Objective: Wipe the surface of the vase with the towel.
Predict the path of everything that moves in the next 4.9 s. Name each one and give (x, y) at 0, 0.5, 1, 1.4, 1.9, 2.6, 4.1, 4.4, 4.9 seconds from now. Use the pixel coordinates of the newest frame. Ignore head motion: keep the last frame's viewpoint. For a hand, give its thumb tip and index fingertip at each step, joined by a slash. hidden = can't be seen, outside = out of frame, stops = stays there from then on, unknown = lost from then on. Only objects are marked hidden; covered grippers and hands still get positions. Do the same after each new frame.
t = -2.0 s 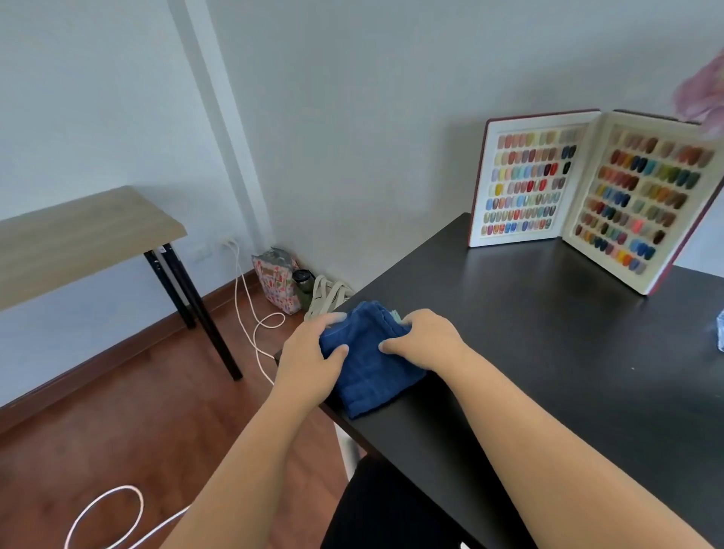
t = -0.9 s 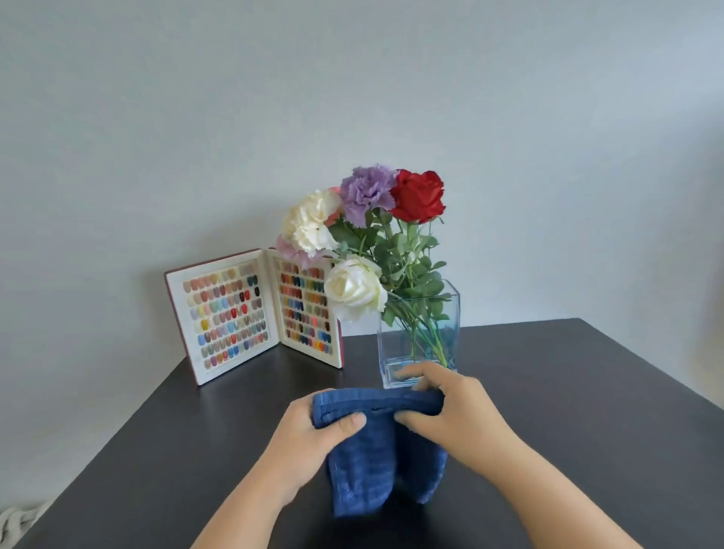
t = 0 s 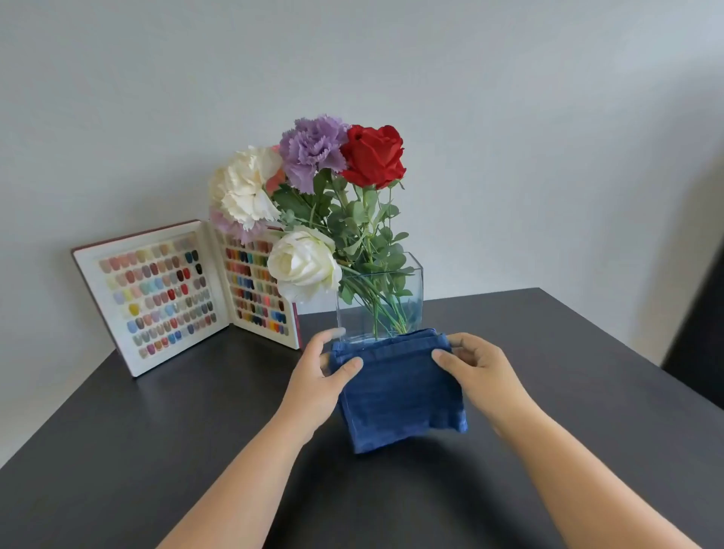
blue towel: (398, 388) (446, 394) (389, 310) (385, 329) (387, 342) (405, 348) (422, 340) (405, 289) (435, 346)
left hand: (362, 358)/(348, 329) (365, 335)/(332, 322) (336, 289)/(339, 289) (326, 301)/(339, 299) (321, 310)/(336, 305) (355, 323)/(340, 305) (352, 327)/(341, 305) (353, 324)/(341, 304) (351, 330)/(339, 307)
right hand: (434, 351)/(430, 348) (450, 326)/(454, 335) (362, 320)/(367, 307) (389, 334)/(371, 314) (387, 354)/(371, 347) (394, 374)/(389, 374) (432, 353)/(407, 338) (419, 295)/(395, 283) (428, 373)/(413, 364)

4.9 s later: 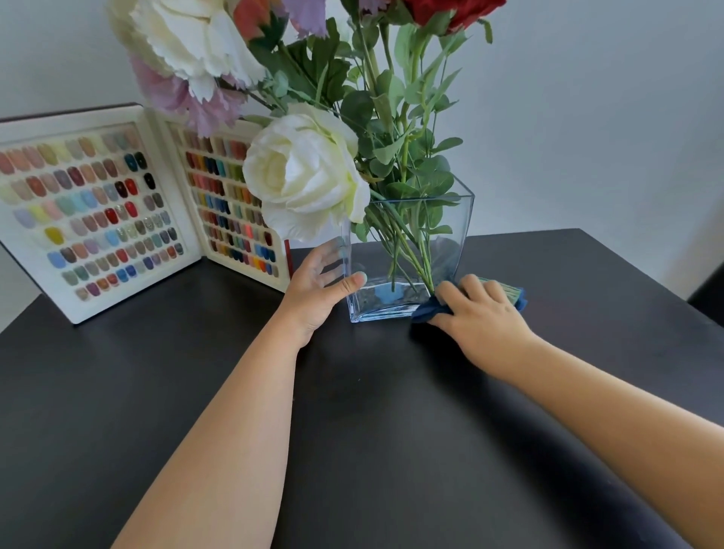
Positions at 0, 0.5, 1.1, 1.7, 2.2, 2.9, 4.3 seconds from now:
blue towel: (469, 301) (442, 313) (458, 315) (461, 313) (397, 243) (438, 247) (429, 230)
left hand: (366, 278)/(345, 245) (367, 276)/(345, 242) (368, 276)/(346, 242) (366, 275)/(345, 243) (327, 240)/(350, 240) (365, 265)/(350, 242) (365, 266)/(350, 241)
right hand: (457, 333)/(439, 321) (385, 336)/(377, 333) (407, 332)/(395, 326) (408, 328)/(389, 317) (407, 257)/(373, 242) (464, 239)/(431, 215) (442, 228)/(413, 211)

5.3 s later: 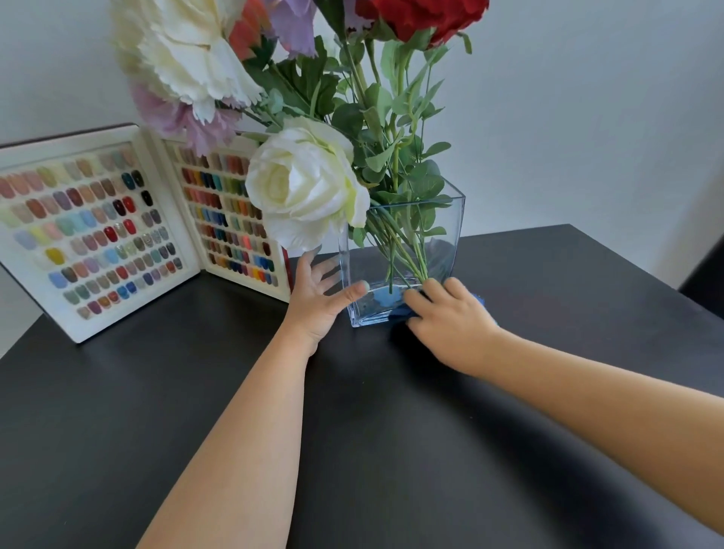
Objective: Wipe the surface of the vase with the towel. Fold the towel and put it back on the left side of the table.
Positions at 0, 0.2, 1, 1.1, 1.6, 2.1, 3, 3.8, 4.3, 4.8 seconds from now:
blue towel: (428, 306) (446, 303) (444, 302) (446, 292) (436, 267) (426, 231) (438, 301) (328, 495) outside outside
left hand: (371, 285)/(328, 247) (377, 295)/(332, 245) (374, 294)/(346, 247) (376, 293)/(345, 247) (377, 294)/(347, 250) (375, 294)/(348, 249) (344, 282)/(329, 255) (267, 495)/(312, 442) outside outside
right hand: (441, 327)/(438, 335) (472, 320)/(463, 324) (456, 319)/(428, 318) (463, 295)/(433, 287) (451, 287)/(417, 268) (449, 233)/(406, 213) (448, 294)/(410, 270) (350, 415)/(365, 348) outside/(239, 506) (198, 538)/(137, 546)

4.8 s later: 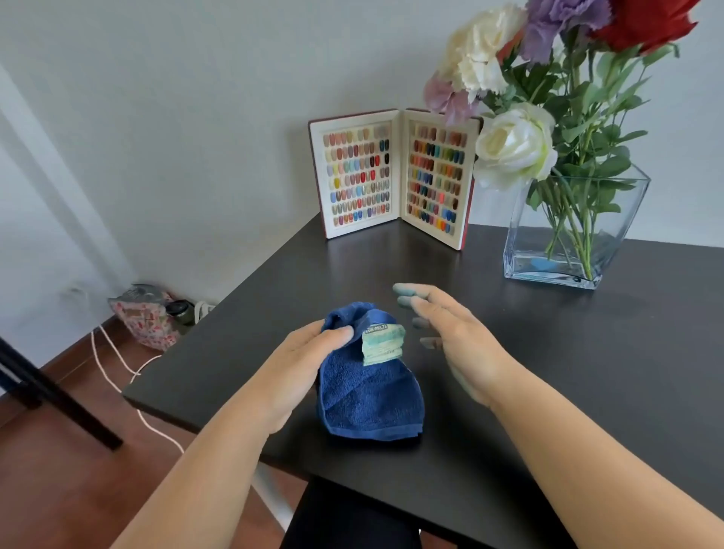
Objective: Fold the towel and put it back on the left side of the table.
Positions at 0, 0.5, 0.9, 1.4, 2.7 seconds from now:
blue towel: (369, 376) (368, 366) (366, 391) (228, 394) (223, 372)
left hand: (352, 328)/(376, 323) (354, 293)/(350, 316) (336, 284)/(351, 301) (158, 324)/(178, 331) (213, 382)/(228, 336)
right hand: (414, 297)/(393, 285) (390, 341)/(396, 323) (383, 365)/(374, 344) (279, 335)/(276, 338) (244, 360)/(252, 324)

